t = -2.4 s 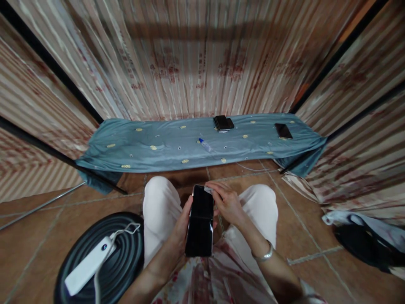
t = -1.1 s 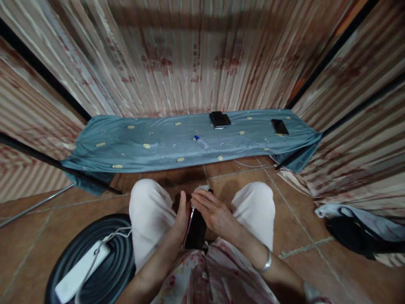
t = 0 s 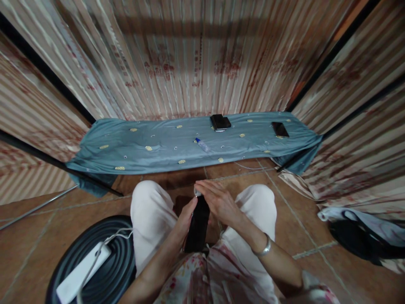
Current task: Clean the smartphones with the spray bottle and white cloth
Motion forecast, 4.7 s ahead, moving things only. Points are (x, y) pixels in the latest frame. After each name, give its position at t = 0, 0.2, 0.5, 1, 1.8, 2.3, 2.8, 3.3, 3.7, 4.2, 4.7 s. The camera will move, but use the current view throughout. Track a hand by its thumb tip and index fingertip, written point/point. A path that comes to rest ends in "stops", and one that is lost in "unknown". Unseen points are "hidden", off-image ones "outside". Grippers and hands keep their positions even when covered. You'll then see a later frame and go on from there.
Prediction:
black smartphone: hidden (195, 219) (196, 219) (189, 206) (182, 193) (179, 195) (176, 200) (183, 204) (179, 200) (186, 207) (191, 220)
small white cloth: (197, 193) (205, 189) (208, 191) (201, 203) (195, 219) (187, 229) (195, 215) (180, 203) (184, 223) (197, 217) (190, 196)
right hand: (205, 194)/(192, 186) (209, 191)/(199, 183) (208, 189)/(203, 182) (199, 198)/(194, 199) (197, 208)/(193, 208) (190, 215)/(187, 222) (197, 215)/(189, 213) (188, 210)/(177, 201) (189, 231)/(176, 223) (203, 229)/(192, 217) (189, 225)/(181, 203)

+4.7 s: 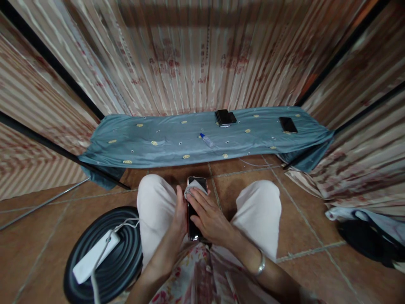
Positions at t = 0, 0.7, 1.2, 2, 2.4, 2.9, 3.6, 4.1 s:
black smartphone: (195, 210) (197, 212) (190, 206) (180, 198) (187, 205) (197, 213) (205, 219) (204, 220)
small white cloth: (194, 187) (204, 179) (191, 195) (194, 211) (201, 204) (207, 193) (209, 185) (202, 184)
right hand: (193, 215)/(186, 194) (202, 199)/(200, 179) (187, 225)/(181, 203) (202, 234)/(186, 221) (203, 221)/(200, 200) (209, 204)/(206, 188) (214, 191)/(205, 182) (209, 191)/(197, 181)

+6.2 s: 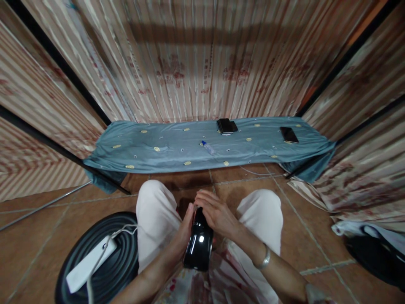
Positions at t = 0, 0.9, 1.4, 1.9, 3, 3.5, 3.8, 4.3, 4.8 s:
black smartphone: (199, 237) (200, 222) (197, 217) (196, 210) (188, 194) (185, 194) (184, 194) (183, 196) (188, 200)
small white cloth: (197, 203) (214, 194) (208, 198) (207, 202) (204, 212) (196, 210) (193, 213) (188, 217) (189, 200)
left hand: (195, 204)/(209, 206) (190, 198)/(212, 206) (185, 196)/(204, 200) (183, 191)/(200, 189) (175, 179)/(188, 174) (173, 180)/(184, 178) unknown
right hand: (204, 206)/(191, 205) (215, 194)/(210, 185) (209, 201)/(205, 190) (210, 205)/(204, 195) (206, 216)/(202, 205) (198, 219)/(192, 208) (194, 222)/(187, 209) (189, 215)/(184, 205) (188, 203)/(185, 192)

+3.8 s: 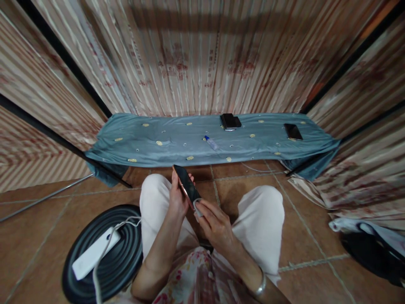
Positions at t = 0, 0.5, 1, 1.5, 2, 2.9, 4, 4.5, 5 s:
black smartphone: (188, 189) (187, 190) (192, 194) (203, 215) (207, 222) (204, 225) (196, 207) (198, 209) (196, 201)
small white cloth: (197, 207) (193, 211) (193, 195) (197, 182) (200, 187) (216, 196) (207, 188) (208, 184) (206, 194)
right hand: (198, 215)/(192, 203) (193, 209)/(188, 199) (193, 197)/(189, 186) (196, 183)/(193, 178) (199, 184)/(198, 191) (209, 185)/(208, 193) (210, 196)/(203, 183) (212, 185)/(206, 179) (211, 197)/(203, 189)

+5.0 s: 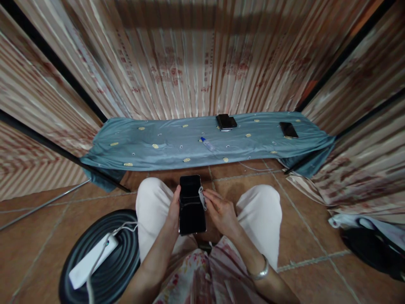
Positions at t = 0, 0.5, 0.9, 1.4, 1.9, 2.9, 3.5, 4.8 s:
black smartphone: (192, 204) (189, 197) (187, 194) (188, 191) (187, 193) (194, 207) (200, 222) (200, 233)
small white cloth: (202, 197) (202, 207) (201, 209) (190, 211) (187, 216) (189, 197) (198, 198) (214, 200)
left hand: (184, 184)/(195, 186) (178, 183)/(195, 180) (179, 181)/(191, 178) (175, 178)/(188, 175) (178, 182)/(187, 177) (182, 188)/(193, 191) (195, 199)/(206, 202) (196, 207)/(211, 211)
right hand: (207, 199)/(199, 192) (210, 216)/(199, 201) (210, 218)/(199, 204) (197, 223)/(190, 207) (197, 229)/(186, 215) (193, 214)/(186, 202) (194, 192)/(188, 189) (210, 196)/(203, 197)

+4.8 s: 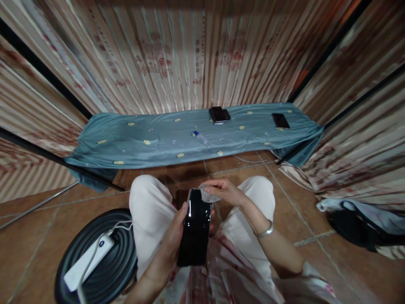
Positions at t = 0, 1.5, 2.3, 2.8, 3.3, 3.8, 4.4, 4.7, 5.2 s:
black smartphone: (196, 227) (193, 215) (189, 211) (182, 194) (174, 192) (178, 196) (188, 202) (194, 205) (196, 212)
small white cloth: (208, 194) (191, 188) (181, 192) (173, 211) (177, 211) (187, 200) (192, 181) (194, 173) (182, 175)
left hand: (191, 202)/(206, 205) (184, 192)/(191, 189) (183, 189)/(192, 187) (170, 180)/(185, 175) (161, 179)/(176, 171) (164, 181)/(183, 173) (175, 185)/(186, 179) (182, 189)/(195, 182) (186, 191)/(192, 184)
right hand: (204, 190)/(197, 192) (196, 202)/(187, 189) (187, 197)/(178, 189) (178, 218)/(167, 211) (184, 220)/(172, 214) (193, 207)/(183, 200) (198, 189)/(188, 180) (199, 180)/(190, 171) (189, 185)/(178, 176)

